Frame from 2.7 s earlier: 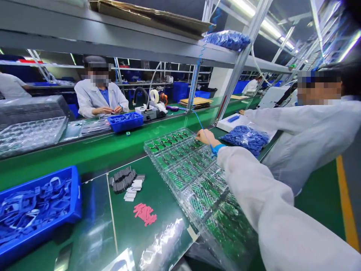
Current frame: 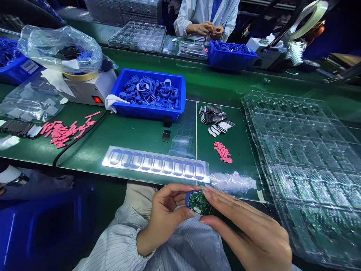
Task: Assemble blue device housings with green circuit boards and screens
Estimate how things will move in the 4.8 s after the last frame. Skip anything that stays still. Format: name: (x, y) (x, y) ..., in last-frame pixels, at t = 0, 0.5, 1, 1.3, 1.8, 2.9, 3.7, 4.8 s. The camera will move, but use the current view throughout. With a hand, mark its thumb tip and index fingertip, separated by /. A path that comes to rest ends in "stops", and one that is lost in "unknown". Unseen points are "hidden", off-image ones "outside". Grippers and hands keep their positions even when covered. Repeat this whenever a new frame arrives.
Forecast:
blue housing with white backing: (193, 200) (196, 201) (196, 192) (203, 199) (219, 227) (207, 201) (206, 203) (204, 202)
green circuit board: (200, 203) (200, 205) (199, 198) (203, 204) hidden (206, 208) (208, 207) (203, 205)
left hand: (198, 216)/(191, 191) (201, 214)/(193, 193) (196, 197)/(195, 187) (200, 203)/(200, 191) (210, 228)/(224, 214) (200, 201)/(215, 192) (207, 220)/(207, 188) (207, 220)/(208, 197)
right hand: (208, 213)/(206, 195) (209, 212)/(203, 199) (209, 213)/(207, 194) (210, 208)/(208, 198) (221, 224)/(218, 219) (213, 209)/(208, 199) (212, 217)/(218, 197) (218, 222)/(216, 190)

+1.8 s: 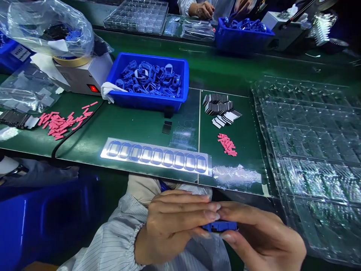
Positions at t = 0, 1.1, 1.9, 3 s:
blue housing with white backing: (220, 226) (207, 196) (206, 198) (204, 197)
left hand: (210, 225)/(227, 214) (200, 196)/(217, 187) (207, 216)/(208, 183) (207, 216)/(208, 192)
right hand: (222, 223)/(219, 217) (214, 203)/(208, 194) (213, 213)/(220, 192) (219, 218)/(218, 185)

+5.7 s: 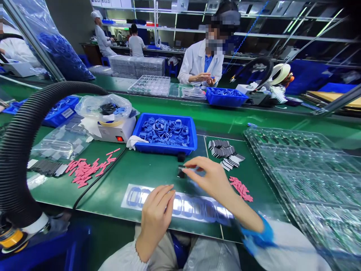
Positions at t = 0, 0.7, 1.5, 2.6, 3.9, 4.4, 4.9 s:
dark glass screen: (182, 173) (200, 222) (241, 263) (218, 237) outside outside (231, 245)
left hand: (171, 197)/(176, 192) (189, 220)/(198, 209) outside/(244, 251) (217, 233)/(216, 222) outside/(264, 265) outside/(264, 262) (244, 260)/(233, 233)
right hand: (183, 169)/(185, 165) (199, 211)/(202, 215) (250, 249)/(248, 259) (261, 240)/(252, 224) (261, 264)/outside (259, 262)/outside (269, 244)/(271, 248)

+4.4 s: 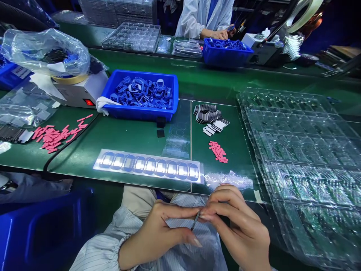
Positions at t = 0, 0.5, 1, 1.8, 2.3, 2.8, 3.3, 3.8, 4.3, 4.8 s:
dark glass screen: (196, 221) (185, 195) (191, 198) (221, 172) (229, 168) (214, 210) (185, 206) (179, 203) (146, 190) (146, 195)
blue housing frame: hidden hidden hidden hidden (188, 141) (191, 203) (185, 206) (179, 203) (146, 190) (146, 195)
small stack of white panels: (210, 129) (210, 129) (210, 129) (210, 129) (210, 129) (210, 129) (210, 129) (210, 129) (207, 129) (198, 141)
left hand: (206, 247)/(208, 207) (194, 206)/(191, 186) (202, 212)/(194, 160) (171, 88)/(167, 90) (183, 134)/(176, 144) (198, 235)/(191, 194) (189, 228)/(171, 175) (180, 219)/(174, 185) (136, 192)/(145, 175) (137, 197)/(147, 179)
right hand: (207, 207)/(204, 215) (226, 193)/(226, 197) (196, 203)/(196, 184) (214, 171)/(212, 166) (239, 174)/(231, 165) (227, 223)/(223, 199) (196, 225)/(194, 192) (185, 218)/(184, 196) (205, 128)/(205, 129) (201, 137)/(203, 131)

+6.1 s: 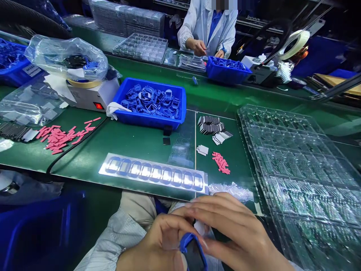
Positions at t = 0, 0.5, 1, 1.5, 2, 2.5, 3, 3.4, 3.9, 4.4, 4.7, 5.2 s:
dark glass screen: (193, 256) (189, 244) (171, 234) outside (14, 233) outside (80, 206) (133, 229) (178, 221) (179, 209) hidden hidden
blue housing frame: (193, 254) (189, 246) (171, 235) outside (14, 233) outside (80, 206) (133, 229) (178, 221) (179, 210) (185, 213) (183, 217)
white backlight panel: (199, 226) (198, 219) (184, 218) (101, 214) (51, 204) (39, 202) (86, 234) (179, 209) (209, 204) (195, 217) (188, 214) (184, 215)
left hand: (187, 269)/(201, 238) (185, 236)/(197, 232) (165, 222)/(182, 225) outside/(31, 270) (16, 226)/(22, 221) outside/(1, 233) (74, 202)/(86, 195) (122, 228)/(145, 211) (166, 214)/(183, 208) (175, 218)/(178, 194) (185, 227)/(183, 200) (178, 218)/(182, 201)
right hand: (198, 233)/(187, 216) (202, 233)/(200, 234) (217, 215)/(211, 210) (102, 215)/(95, 210) (51, 201)/(45, 206) (38, 200)/(30, 207) (84, 240)/(83, 229) (189, 214)/(172, 205) (217, 206)/(195, 201) (202, 234)/(200, 217) (194, 227)/(189, 217) (224, 167)/(228, 169)

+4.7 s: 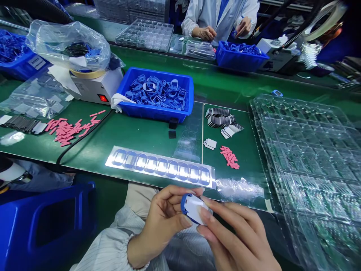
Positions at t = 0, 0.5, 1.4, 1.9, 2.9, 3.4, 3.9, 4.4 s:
blue housing frame: (192, 208) (190, 211) (189, 207) (189, 208) (189, 202) (186, 201) (185, 212) (172, 211)
white backlight panel: (196, 209) (191, 209) (189, 206) (189, 206) (190, 201) (187, 201) (182, 212) (168, 211)
pink connector strip: hidden (232, 161) (205, 211) (204, 216) (201, 206) (196, 205) hidden hidden
left hand: (193, 222)/(191, 195) (185, 212)/(189, 195) (181, 200)/(190, 193) (183, 200)/(192, 195) (185, 207)/(184, 187) (184, 217)/(184, 194) (171, 227)/(187, 218) (160, 219)/(177, 214)
right hand: (201, 221)/(197, 212) (234, 161)/(237, 163) (217, 215)/(205, 213) (213, 212)/(204, 209) (194, 215)/(198, 195) (191, 209)/(195, 197) (186, 218)/(189, 213) (176, 221)/(177, 205)

